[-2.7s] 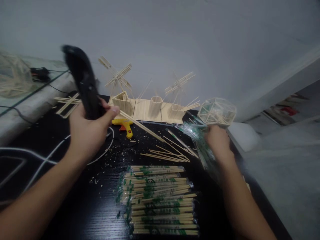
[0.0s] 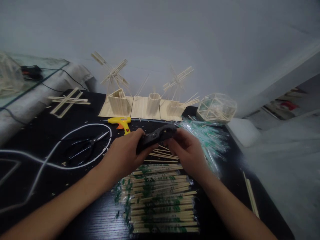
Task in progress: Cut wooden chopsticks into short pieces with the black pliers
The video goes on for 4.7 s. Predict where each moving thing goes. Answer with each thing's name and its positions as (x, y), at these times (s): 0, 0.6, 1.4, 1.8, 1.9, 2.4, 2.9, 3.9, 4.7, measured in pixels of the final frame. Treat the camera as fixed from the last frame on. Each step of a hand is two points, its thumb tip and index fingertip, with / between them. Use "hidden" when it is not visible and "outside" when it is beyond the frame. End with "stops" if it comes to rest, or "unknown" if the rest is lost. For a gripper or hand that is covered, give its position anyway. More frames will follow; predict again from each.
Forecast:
left hand: (153, 144)/(143, 143) (154, 146)/(147, 144) (153, 145)/(143, 150) (154, 145)/(142, 150) (153, 145)/(142, 150) (154, 146)/(144, 150) (153, 146)/(144, 147) (153, 143)/(143, 151) (150, 141)/(136, 149)
right hand: (166, 138)/(166, 139) (167, 139)/(169, 142) (166, 138)/(166, 144) (165, 138)/(166, 143) (165, 138)/(165, 143) (166, 139)/(167, 144) (168, 138)/(166, 147) (164, 136)/(165, 147) (168, 134)/(164, 143)

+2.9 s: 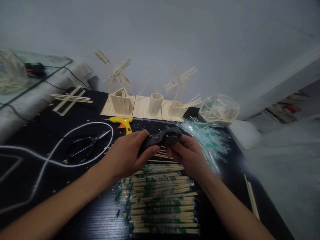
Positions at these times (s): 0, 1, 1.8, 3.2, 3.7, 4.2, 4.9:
black cutting pliers: (157, 139) (155, 137) (150, 135) (147, 136) (150, 130) (153, 133) (153, 135)
wooden chopstick: hidden hidden (174, 135) (242, 114) (184, 150) (177, 154) (170, 145)
left hand: (155, 146)/(146, 146) (155, 143)/(145, 151) (152, 141)/(138, 148) (151, 140)/(134, 144) (150, 137)/(136, 138) (153, 141)/(140, 139) (153, 142)/(139, 143)
right hand: (170, 138)/(169, 147) (166, 136)/(167, 147) (171, 134)/(166, 143) (242, 110)/(241, 110) (177, 129)/(171, 127) (168, 136)/(163, 145) (167, 137)/(167, 150)

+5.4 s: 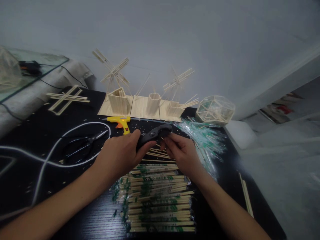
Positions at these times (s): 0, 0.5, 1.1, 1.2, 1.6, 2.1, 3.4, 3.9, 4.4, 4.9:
black cutting pliers: (150, 135) (143, 125) (103, 92) (103, 92) (116, 102) (130, 110) (149, 135) (150, 133) (144, 130) (143, 134)
wooden chopstick: (166, 144) (166, 149) (149, 124) (148, 129) (141, 135) (145, 146) hidden (153, 141) (153, 145) (150, 151)
wooden chopstick: hidden (164, 153) (164, 153) (164, 153) (163, 152) (151, 147) hidden hidden (152, 152) (150, 156)
left hand: (151, 143)/(136, 144) (151, 133)/(141, 143) (131, 117)/(127, 115) (129, 115)/(125, 116) (133, 119)/(127, 121) (142, 127)/(137, 129) (152, 146)/(150, 144) (156, 146)/(153, 144) (140, 139)/(137, 134) (129, 142)/(130, 131)
right hand: (164, 137)/(164, 150) (167, 134)/(166, 130) (168, 136)/(171, 137) (165, 146)/(167, 143) (166, 151)/(162, 150) (152, 151)/(148, 150) (149, 152)/(146, 154) (150, 151)/(146, 151) stops

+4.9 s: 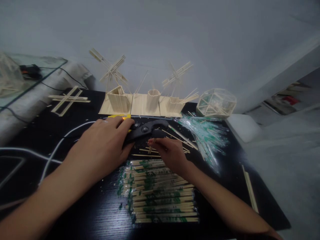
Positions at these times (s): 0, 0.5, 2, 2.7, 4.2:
black cutting pliers: (143, 130) (148, 126) (122, 105) (133, 110) (141, 120)
wooden chopstick: (151, 146) (154, 148) (135, 132) (138, 136) (144, 139)
wooden chopstick: (150, 149) (156, 153) (193, 99) (150, 137) (146, 144)
left hand: (130, 139)/(130, 128) (149, 138)/(147, 138) (124, 118)/(121, 121) (130, 124)/(128, 126) (147, 134)/(143, 133)
right hand: (150, 144)/(148, 145) (152, 148)/(148, 147) (194, 101)/(193, 98) (154, 128)/(155, 122) (142, 142)/(142, 142)

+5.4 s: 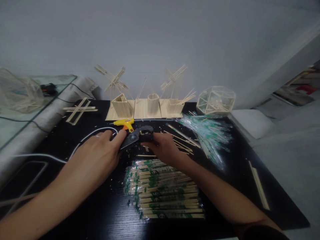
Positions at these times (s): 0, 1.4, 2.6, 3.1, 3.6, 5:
black cutting pliers: (133, 138) (134, 149) (128, 140) (124, 140) (123, 139) (137, 146)
wooden chopstick: hidden (154, 159) (174, 133) (232, 102) (229, 102) (156, 157)
left hand: (113, 148)/(123, 135) (134, 151)/(130, 162) (124, 142)/(123, 158) (119, 138)/(126, 153) (118, 136)/(127, 150) (135, 153)/(129, 146)
right hand: (142, 144)/(145, 143) (150, 133)/(146, 141) (178, 112)/(178, 114) (219, 98)/(219, 99) (217, 100)/(222, 95) (144, 144)/(144, 145)

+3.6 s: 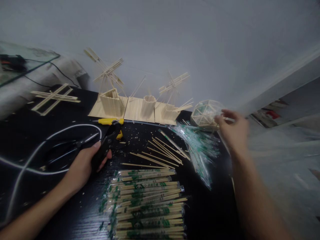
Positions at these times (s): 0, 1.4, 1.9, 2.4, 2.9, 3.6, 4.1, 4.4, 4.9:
black cutting pliers: (107, 143) (124, 154) stops
wooden chopstick: (226, 119) (145, 174) (148, 175) (147, 172) stops
left hand: (102, 140)/(111, 157) (119, 163)/(114, 152) (120, 163)/(116, 153) (120, 163)/(115, 155) (121, 163)/(115, 159) (120, 163)/(116, 154) (121, 163)/(115, 159) (121, 163)/(116, 153) (121, 163)/(116, 153)
right hand: (215, 116)/(219, 112) (133, 156)/(132, 155) (135, 155)/(133, 157) (136, 155)/(133, 158) stops

